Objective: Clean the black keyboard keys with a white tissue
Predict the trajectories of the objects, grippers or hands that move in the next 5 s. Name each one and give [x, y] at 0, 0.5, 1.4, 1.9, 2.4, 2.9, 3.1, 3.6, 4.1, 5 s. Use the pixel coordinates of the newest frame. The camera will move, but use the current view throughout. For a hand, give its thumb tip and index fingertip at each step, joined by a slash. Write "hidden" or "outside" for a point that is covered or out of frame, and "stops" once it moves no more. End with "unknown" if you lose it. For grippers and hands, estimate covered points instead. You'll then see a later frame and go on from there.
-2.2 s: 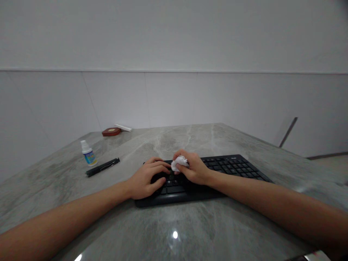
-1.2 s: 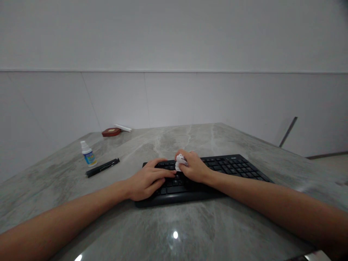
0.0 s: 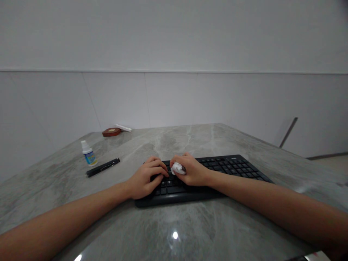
crumpled white tissue: [178, 168] [178, 167] [181, 159] [184, 159] [185, 155] [185, 155] [185, 155] [185, 155] [185, 155] [181, 161]
left hand: [164, 175]/[170, 179] [164, 175]/[170, 180] [164, 179]/[173, 180] [165, 181]/[176, 171] [165, 183]/[178, 172] [165, 182]/[178, 173] [166, 184]/[179, 172] [168, 185]/[181, 171] [168, 186]/[177, 172] [168, 184]/[177, 170]
right hand: [177, 172]/[172, 169] [176, 172]/[172, 169] [178, 165]/[176, 161] [178, 165]/[178, 160] [180, 160]/[180, 157] [180, 160]/[180, 157] [180, 160]/[181, 157] [180, 160]/[180, 157] [181, 160]/[180, 157] [181, 168]/[177, 165]

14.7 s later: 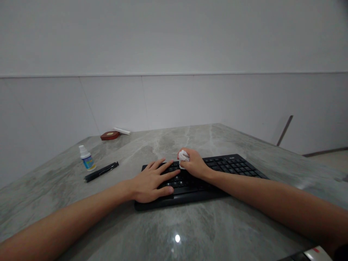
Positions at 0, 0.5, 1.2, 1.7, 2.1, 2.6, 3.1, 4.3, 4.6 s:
crumpled white tissue: [183, 157] [183, 157] [180, 163] [179, 166] [183, 158] [179, 165] [178, 166] [197, 158] [193, 160]
right hand: [183, 164]/[180, 161] [183, 164]/[180, 161] [180, 168]/[177, 167] [180, 171]/[176, 170] [182, 164]/[180, 162] [180, 172]/[176, 171] [180, 172]/[176, 171] [193, 163]/[192, 160] [189, 164]/[188, 162]

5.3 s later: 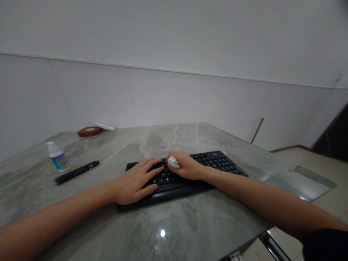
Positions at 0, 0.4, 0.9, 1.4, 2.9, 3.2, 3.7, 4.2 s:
right hand: [170, 166]/[167, 164] [172, 168]/[167, 163] [172, 168]/[167, 164] [175, 167]/[166, 166] [181, 169]/[170, 168] [182, 170]/[171, 170] [180, 170]/[169, 170] [179, 169]/[168, 170]

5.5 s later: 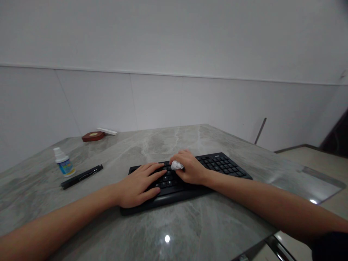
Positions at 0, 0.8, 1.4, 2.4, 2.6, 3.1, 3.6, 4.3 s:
right hand: [179, 169]/[171, 166] [179, 165]/[170, 161] [173, 171]/[169, 166] [175, 171]/[173, 172] [174, 170]/[172, 172] [172, 173]/[171, 174] [173, 173]/[171, 175] [174, 169]/[172, 171]

